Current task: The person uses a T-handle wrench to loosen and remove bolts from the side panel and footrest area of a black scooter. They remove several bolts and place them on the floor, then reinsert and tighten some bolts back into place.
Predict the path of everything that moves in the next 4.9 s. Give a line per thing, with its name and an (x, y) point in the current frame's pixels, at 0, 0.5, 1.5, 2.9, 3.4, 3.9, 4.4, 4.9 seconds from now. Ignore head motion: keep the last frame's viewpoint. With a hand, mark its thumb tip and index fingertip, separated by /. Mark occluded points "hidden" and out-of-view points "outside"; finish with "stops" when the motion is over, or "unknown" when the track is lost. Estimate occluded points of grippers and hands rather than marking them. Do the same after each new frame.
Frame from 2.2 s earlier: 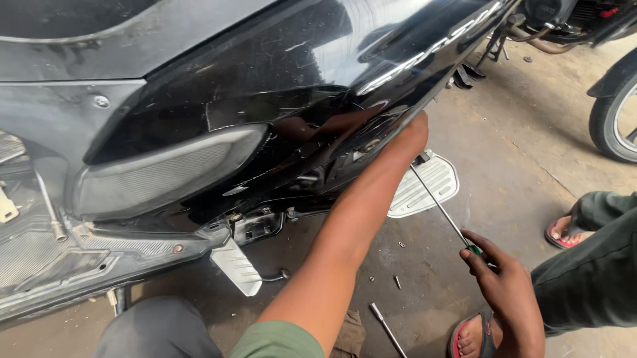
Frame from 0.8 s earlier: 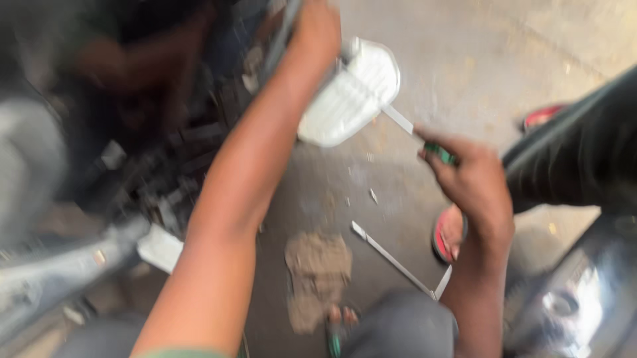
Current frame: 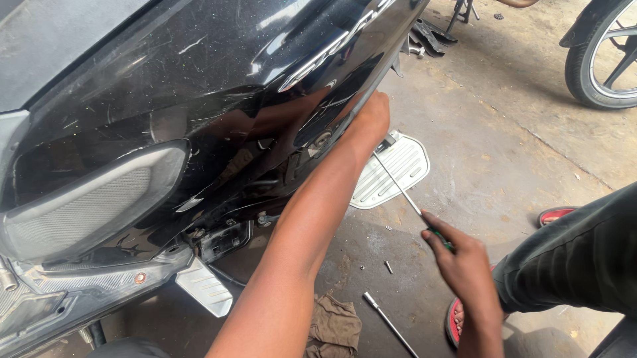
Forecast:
long screwdriver with green handle: (413, 204) (406, 209) (409, 211) (401, 207) (412, 204) (411, 200) (412, 189) (420, 191)
left hand: (371, 120)/(371, 111) (371, 117)/(370, 109) (371, 114)/(368, 105) (369, 111)/(364, 101) (369, 111)/(363, 101) (359, 114)/(354, 102) (342, 142)/(353, 111) (341, 135)/(345, 116)
right hand: (422, 234)/(425, 213) (418, 241)/(419, 220) (420, 244)/(422, 221) (411, 240)/(412, 219) (422, 241)/(423, 210) (427, 244)/(427, 217) (440, 240)/(434, 212) (452, 238)/(436, 206)

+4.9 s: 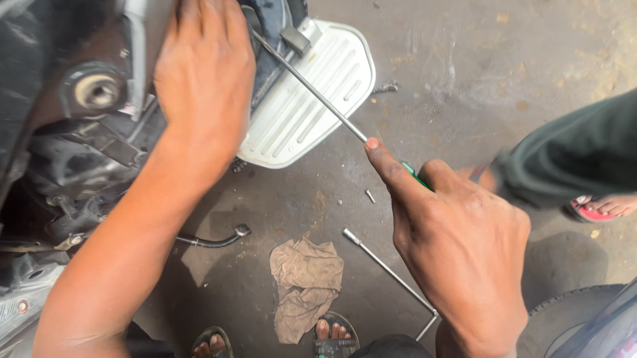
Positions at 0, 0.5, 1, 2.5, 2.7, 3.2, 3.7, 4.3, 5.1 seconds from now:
long screwdriver with green handle: (348, 124) (339, 133) (380, 121) (375, 121) (374, 118) (365, 128) (358, 134) (374, 144) (331, 122)
left hand: (223, 44)/(217, 8) (234, 51)/(238, 30) (290, 36)/(286, 21) (399, 132)/(405, 126) (399, 137)/(403, 133) (378, 142)/(394, 135) (370, 144)/(386, 137) (378, 133)/(404, 133) (343, 112)/(357, 106)
right hand: (403, 193)/(374, 147) (373, 196)/(371, 153) (405, 158)/(438, 153) (415, 179)/(441, 170) (423, 180)/(434, 181) (418, 175)/(423, 185) (410, 172)/(408, 190) (389, 195)/(411, 189) (371, 166)/(382, 185)

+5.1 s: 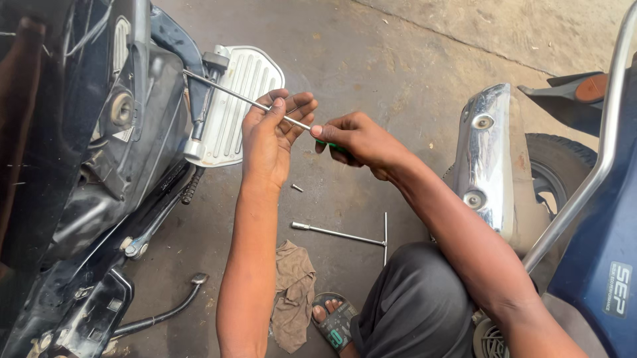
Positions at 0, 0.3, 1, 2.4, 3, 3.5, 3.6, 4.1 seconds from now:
long screwdriver with green handle: (271, 110) (273, 104) (276, 99) (275, 91) (274, 90) (271, 102) (270, 96) (270, 93)
left hand: (278, 98)/(284, 93) (273, 92)/(281, 89) (261, 90)/(273, 82) (252, 136)/(249, 92) (255, 130)/(253, 93) (262, 128)/(251, 96) (261, 129)/(251, 97) (269, 126)/(256, 99)
right hand: (313, 127)/(323, 141) (315, 134)/(332, 116) (318, 124)/(333, 115) (314, 113)/(326, 97) (318, 116)/(331, 101) (311, 130)/(321, 121) (313, 126)/(316, 108) (313, 116)/(309, 100)

